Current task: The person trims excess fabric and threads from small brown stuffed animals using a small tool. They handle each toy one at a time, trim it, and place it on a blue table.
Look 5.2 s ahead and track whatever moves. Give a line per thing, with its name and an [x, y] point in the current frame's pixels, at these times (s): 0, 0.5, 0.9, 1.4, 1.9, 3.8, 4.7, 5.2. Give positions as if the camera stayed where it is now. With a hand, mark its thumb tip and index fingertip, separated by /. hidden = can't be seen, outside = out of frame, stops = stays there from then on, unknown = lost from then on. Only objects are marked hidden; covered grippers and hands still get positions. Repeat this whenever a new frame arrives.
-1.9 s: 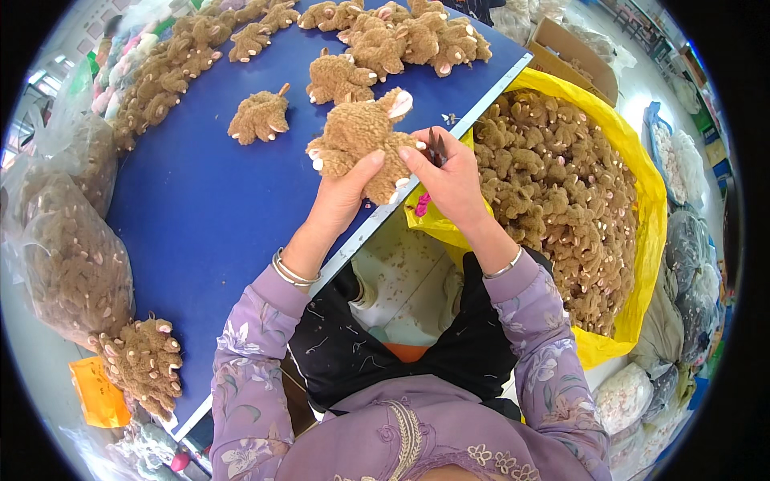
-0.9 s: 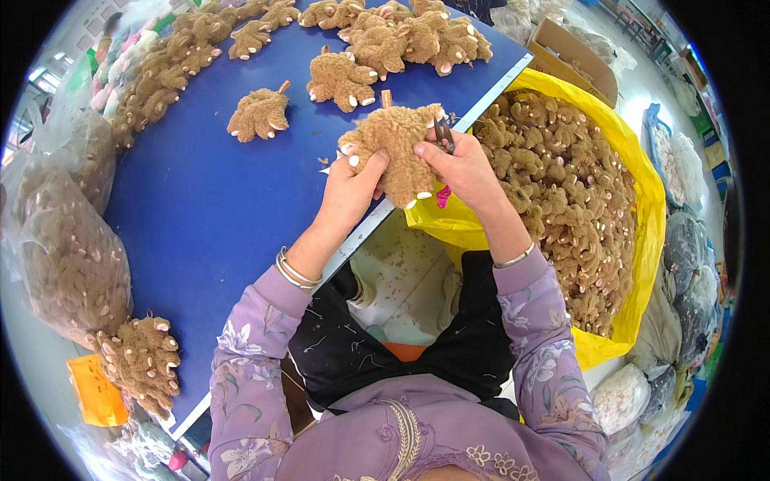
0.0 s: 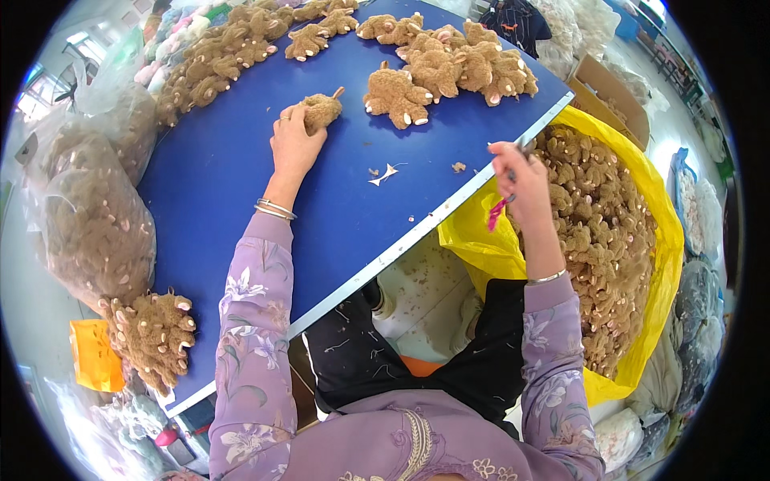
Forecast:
brown plush bunny: [318, 112] [428, 181] [433, 183] [400, 160] [402, 165] [390, 164] [397, 162] [405, 160]
thread snips with pink cord: [515, 168] [475, 166] [492, 157] [447, 196] [460, 189] [440, 221] [462, 197] [483, 174]
left hand: [324, 128]/[305, 107] [410, 175]/[428, 163] [419, 175]/[425, 164] [395, 157]/[399, 146] [399, 172]/[404, 152] [403, 165]/[405, 150] [409, 176]/[408, 153] [410, 172]/[410, 154]
right hand: [507, 148]/[496, 149] [447, 166]/[446, 164] [463, 155]/[461, 166] [433, 198]/[440, 183] [442, 190]/[452, 175] [431, 219]/[442, 209] [442, 198]/[451, 193] [458, 181]/[461, 184]

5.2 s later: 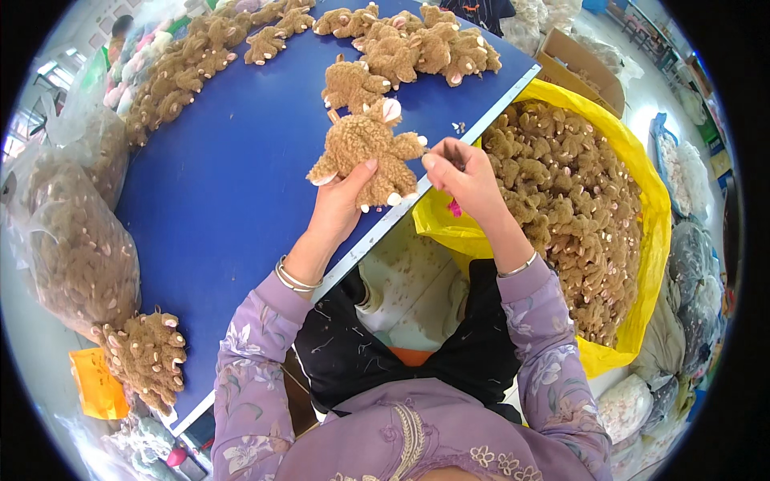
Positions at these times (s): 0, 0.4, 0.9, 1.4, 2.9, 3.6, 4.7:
brown plush bunny: [366, 152] [374, 165] [368, 163] [376, 165] [411, 159] [402, 170] hidden
thread snips with pink cord: [448, 156] [432, 169] [446, 165] [448, 152] [460, 157] [450, 168] [384, 116]
left hand: [372, 163]/[372, 145] [357, 159]/[370, 146] [347, 158]/[366, 145] [360, 162]/[372, 149] [376, 161]/[388, 190] [395, 176]/[396, 176] [393, 174]/[401, 178]
right hand: [421, 166]/[426, 169] [409, 173]/[410, 164] [422, 170]/[418, 161] [427, 157]/[433, 171] [430, 165]/[424, 149] [422, 176]/[414, 160] [377, 121]/[379, 113]

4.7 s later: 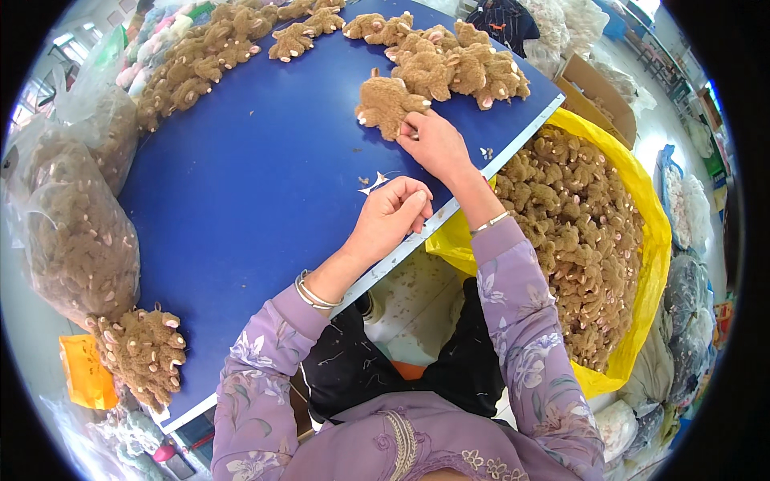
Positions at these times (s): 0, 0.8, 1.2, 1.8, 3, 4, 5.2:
brown plush bunny: [390, 105] [422, 163] [395, 159] [405, 166] [406, 175] stops
thread snips with pink cord: [413, 132] [468, 191] [451, 204] [455, 181] [471, 183] [484, 178] [433, 190]
left hand: [421, 194]/[428, 199] [413, 190]/[427, 197] [391, 169]/[410, 168] [415, 186]/[420, 173] [394, 167]/[407, 167] [394, 166]/[406, 166] [400, 171]/[409, 168]
right hand: [405, 136]/[407, 128] [434, 192]/[441, 178] [421, 202]/[423, 195] [426, 184]/[434, 166] [440, 181]/[444, 177] [476, 162]/[467, 179] [433, 197]/[446, 204]

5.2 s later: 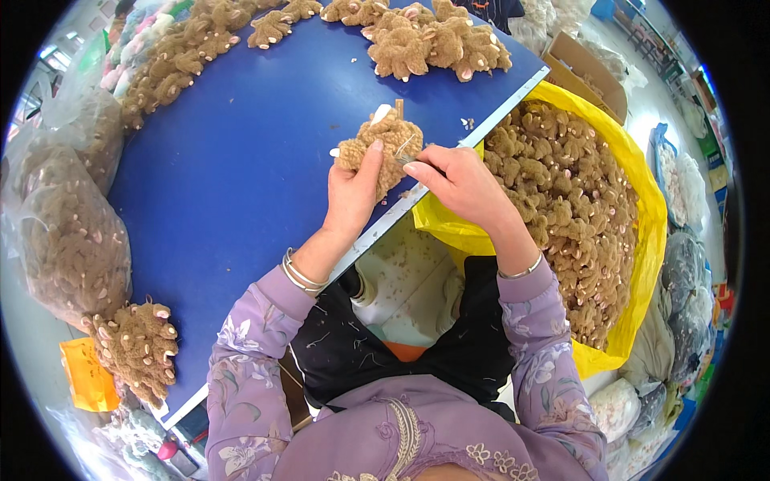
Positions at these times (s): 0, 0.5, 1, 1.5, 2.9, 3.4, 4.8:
brown plush bunny: [383, 148] [388, 148] [385, 148] [383, 145] [394, 146] [398, 149] [412, 180]
thread snips with pink cord: [411, 161] [451, 132] [470, 210] [444, 150] [444, 144] [440, 140] [452, 156]
left hand: [377, 144]/[387, 142] [381, 145]/[393, 146] [375, 144]/[388, 144] [376, 144]/[387, 141] [379, 156]/[387, 154] [384, 160]/[388, 149] [418, 193]/[408, 154]
right hand: [410, 167]/[426, 175] [436, 144]/[434, 148] [457, 227]/[443, 227] [418, 151]/[422, 152] [444, 144]/[454, 162] [442, 140]/[457, 160] [436, 159]/[428, 151]

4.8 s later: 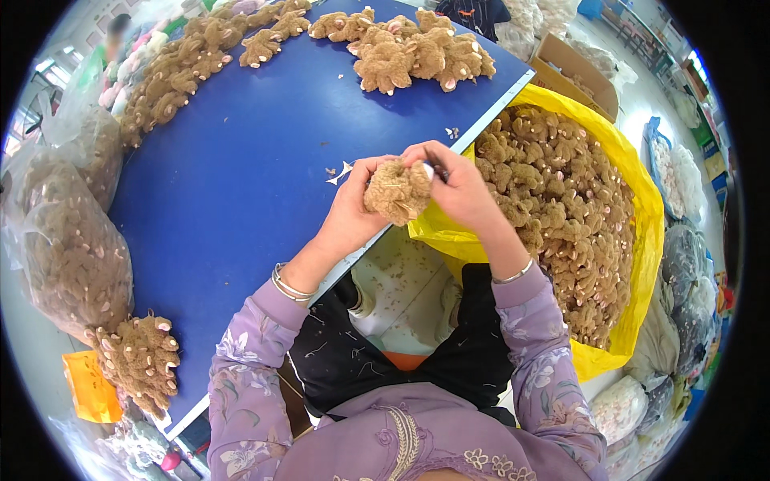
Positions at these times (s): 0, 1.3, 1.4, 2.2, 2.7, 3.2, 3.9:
brown plush bunny: [397, 191] [379, 161] [384, 154] [372, 165] [346, 156] stops
thread snips with pink cord: [436, 166] [431, 157] [432, 154] [434, 156] [439, 169] [417, 180] [406, 177]
left hand: [404, 203]/[392, 166] [350, 155]/[373, 156] [348, 153]/[372, 148] [382, 179]/[382, 158] [349, 157]/[352, 142] [354, 157]/[358, 145] [365, 163]/[361, 155]
right hand: [420, 170]/[412, 162] [406, 170]/[411, 168] [405, 166]/[412, 161] [404, 162]/[406, 157] [413, 176]/[421, 165] [387, 180]/[395, 169] [379, 187]/[388, 185]

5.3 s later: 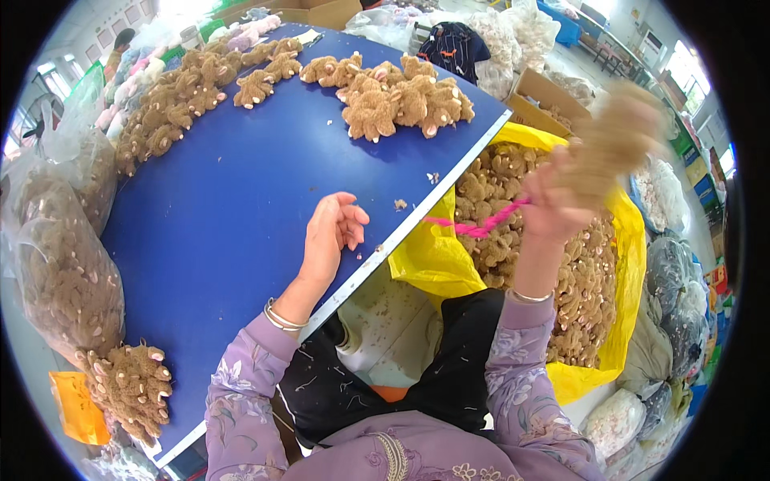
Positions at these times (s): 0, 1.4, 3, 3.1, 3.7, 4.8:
thread snips with pink cord: [541, 195] [397, 201] [300, 100] [301, 99] [309, 97] [316, 110]
bunch of brown plush bunnies: hidden hidden [178, 79] [182, 85] [216, 99] [222, 123]
bunch of brown plush bunnies: hidden hidden [182, 74] [182, 74] [182, 74] [237, 117]
left hand: [330, 199]/[354, 202] [214, 343]/[199, 317] [166, 96]/[152, 87] [161, 85]/[147, 82] [204, 103]/[203, 104] [222, 108]/[224, 103]
right hand: [563, 162]/[549, 163] [383, 211]/[390, 222] [304, 99]/[298, 86] [305, 100]/[299, 86] [315, 98]/[308, 85] [317, 106]/[314, 88]

